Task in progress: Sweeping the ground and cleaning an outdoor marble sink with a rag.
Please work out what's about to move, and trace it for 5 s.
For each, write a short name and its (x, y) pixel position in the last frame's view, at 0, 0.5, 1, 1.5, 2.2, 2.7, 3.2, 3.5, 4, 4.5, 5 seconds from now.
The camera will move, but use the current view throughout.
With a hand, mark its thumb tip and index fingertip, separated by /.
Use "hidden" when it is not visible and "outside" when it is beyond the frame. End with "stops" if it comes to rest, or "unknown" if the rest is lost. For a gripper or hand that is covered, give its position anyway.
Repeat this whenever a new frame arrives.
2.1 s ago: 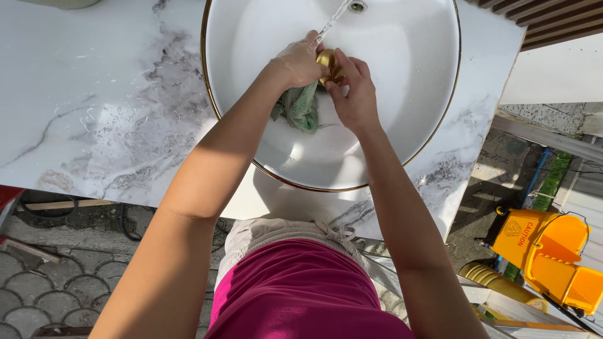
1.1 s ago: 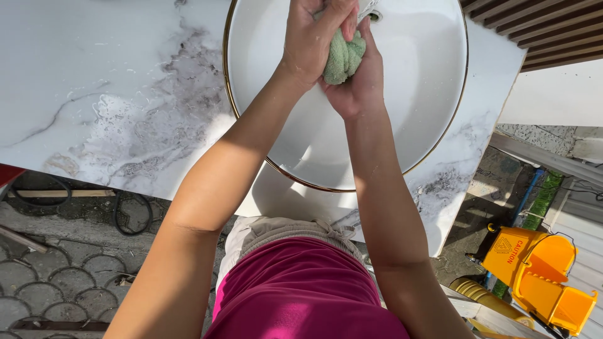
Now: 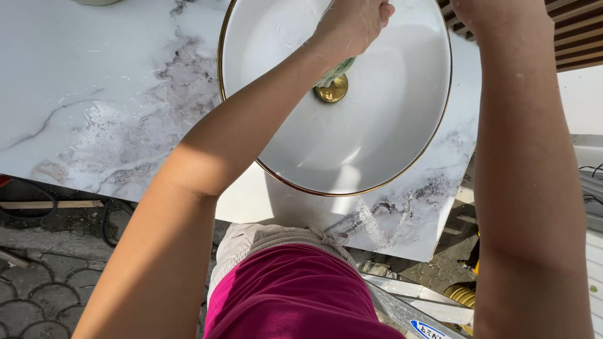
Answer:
green patterned rag: (336, 72) (320, 82) (346, 125) (359, 186) (374, 253) outside outside outside outside outside outside
left hand: (376, 9)/(372, 27) (349, 11)/(344, 28) (319, 48)/(341, 69) (361, 113)/(366, 118) (397, 249)/(398, 234) outside outside outside outside outside outside

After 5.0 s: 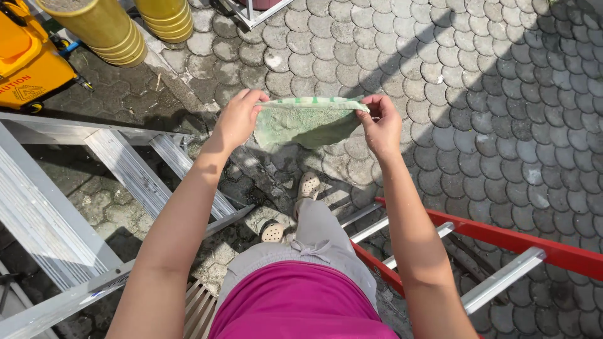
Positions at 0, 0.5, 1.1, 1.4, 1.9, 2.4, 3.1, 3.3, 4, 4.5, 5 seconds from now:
green patterned rag: (306, 121) (379, 44) outside outside outside outside outside outside outside outside outside
left hand: (261, 107)/(266, 101) (341, 49)/(340, 40) outside outside outside outside outside outside outside outside outside
right hand: (358, 111)/(364, 103) (437, 30)/(441, 24) (447, 23)/(447, 21) outside outside outside outside outside outside outside outside

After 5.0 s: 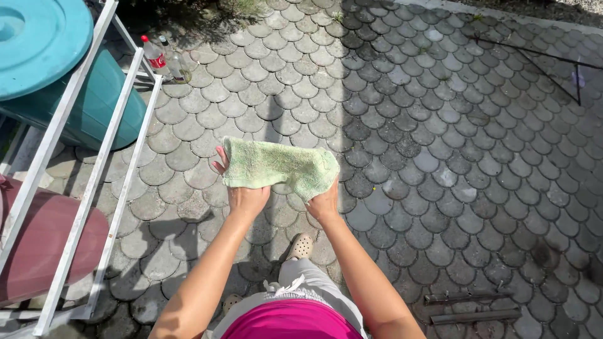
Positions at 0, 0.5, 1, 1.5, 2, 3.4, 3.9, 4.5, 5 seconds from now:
green patterned rag: (280, 166) (356, 95) (379, 24) outside outside outside outside outside outside
left hand: (274, 173)/(259, 147) (353, 92)/(347, 68) (379, 13)/outside outside outside outside outside outside outside
right hand: (295, 182)/(307, 160) (379, 99)/(394, 76) (395, 17)/outside outside outside outside outside outside outside

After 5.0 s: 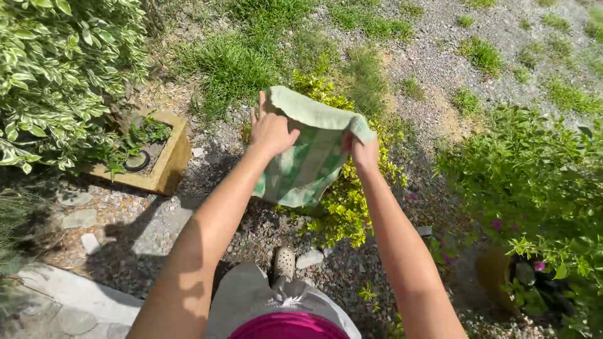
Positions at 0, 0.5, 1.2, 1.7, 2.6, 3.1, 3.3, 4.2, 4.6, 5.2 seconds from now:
green patterned rag: (306, 146) (303, 154) (324, 110) (300, 157) (300, 157) hidden hidden hidden hidden hidden
left hand: (297, 133)/(288, 116) (284, 108)/(278, 104) (294, 61)/(288, 59) (284, 106)/(275, 94) (87, 304)/(61, 307) outside outside outside outside outside
right hand: (355, 136)/(348, 136) (350, 132)/(349, 135) (398, 69)/(400, 72) (357, 117)/(370, 102) (109, 263)/(89, 243) outside outside outside outside outside

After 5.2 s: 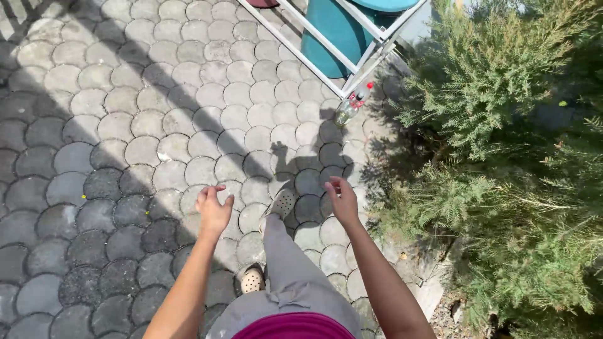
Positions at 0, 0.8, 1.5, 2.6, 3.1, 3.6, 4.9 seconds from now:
plastic Coca-Cola bottle with red cap: (358, 99) (358, 99) (358, 99) hidden (411, 51) (422, 51) (420, 61)
clear glass bottle: (346, 112) (346, 112) (346, 112) hidden (386, 77) (404, 51) (423, 28)
left hand: (232, 196)/(222, 187) (308, 51)/(304, 38) (360, 55)/(364, 44) (370, 100)/(366, 100) (396, 71)/(395, 73) (414, 47)/(413, 48) (422, 36)/(424, 25)
right hand: (326, 183)/(330, 177) (359, 70)/(365, 74) (374, 60)/(382, 67) (384, 75)/(378, 76) (418, 47)/(421, 45) (430, 48)/(433, 44) (425, 53)/(439, 49)

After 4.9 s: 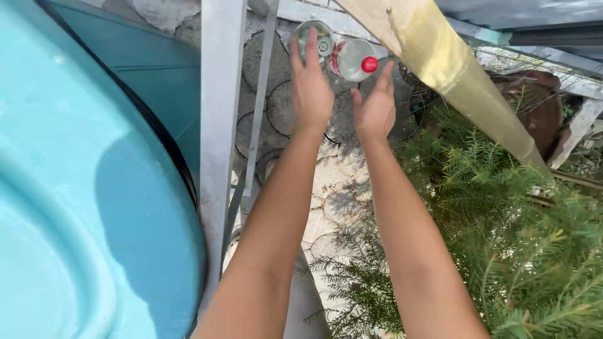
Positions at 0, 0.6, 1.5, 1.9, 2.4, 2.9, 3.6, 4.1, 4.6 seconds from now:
left hand: (322, 74)/(311, 32) outside outside outside outside outside outside outside outside
right hand: (353, 92)/(392, 62) outside outside outside outside outside outside outside outside

